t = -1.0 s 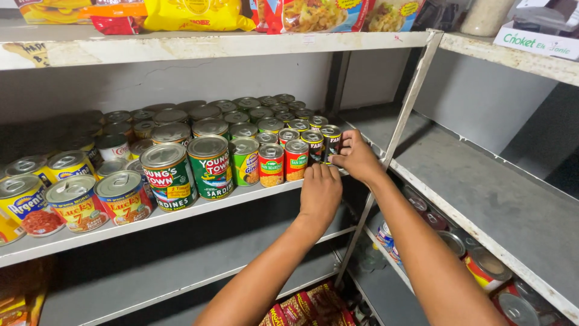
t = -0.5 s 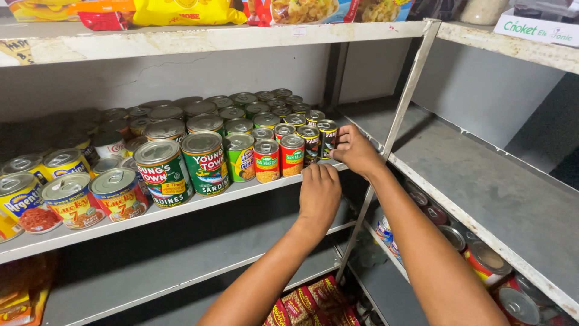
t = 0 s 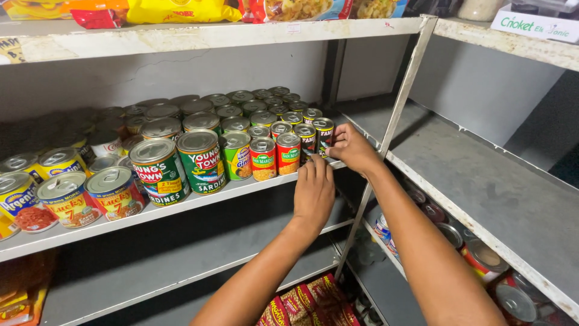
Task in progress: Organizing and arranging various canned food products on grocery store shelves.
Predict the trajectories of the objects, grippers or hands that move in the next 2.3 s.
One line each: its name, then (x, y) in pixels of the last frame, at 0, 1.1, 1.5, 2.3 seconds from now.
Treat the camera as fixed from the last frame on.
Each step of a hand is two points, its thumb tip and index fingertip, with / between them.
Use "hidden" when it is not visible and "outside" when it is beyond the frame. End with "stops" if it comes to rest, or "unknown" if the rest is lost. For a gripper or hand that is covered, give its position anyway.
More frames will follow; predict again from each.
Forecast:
left hand: (327, 179)/(321, 162) (327, 183)/(319, 161) (348, 214)/(341, 186) outside
right hand: (327, 151)/(332, 135) (361, 157)/(361, 142) (446, 229)/(441, 209) outside

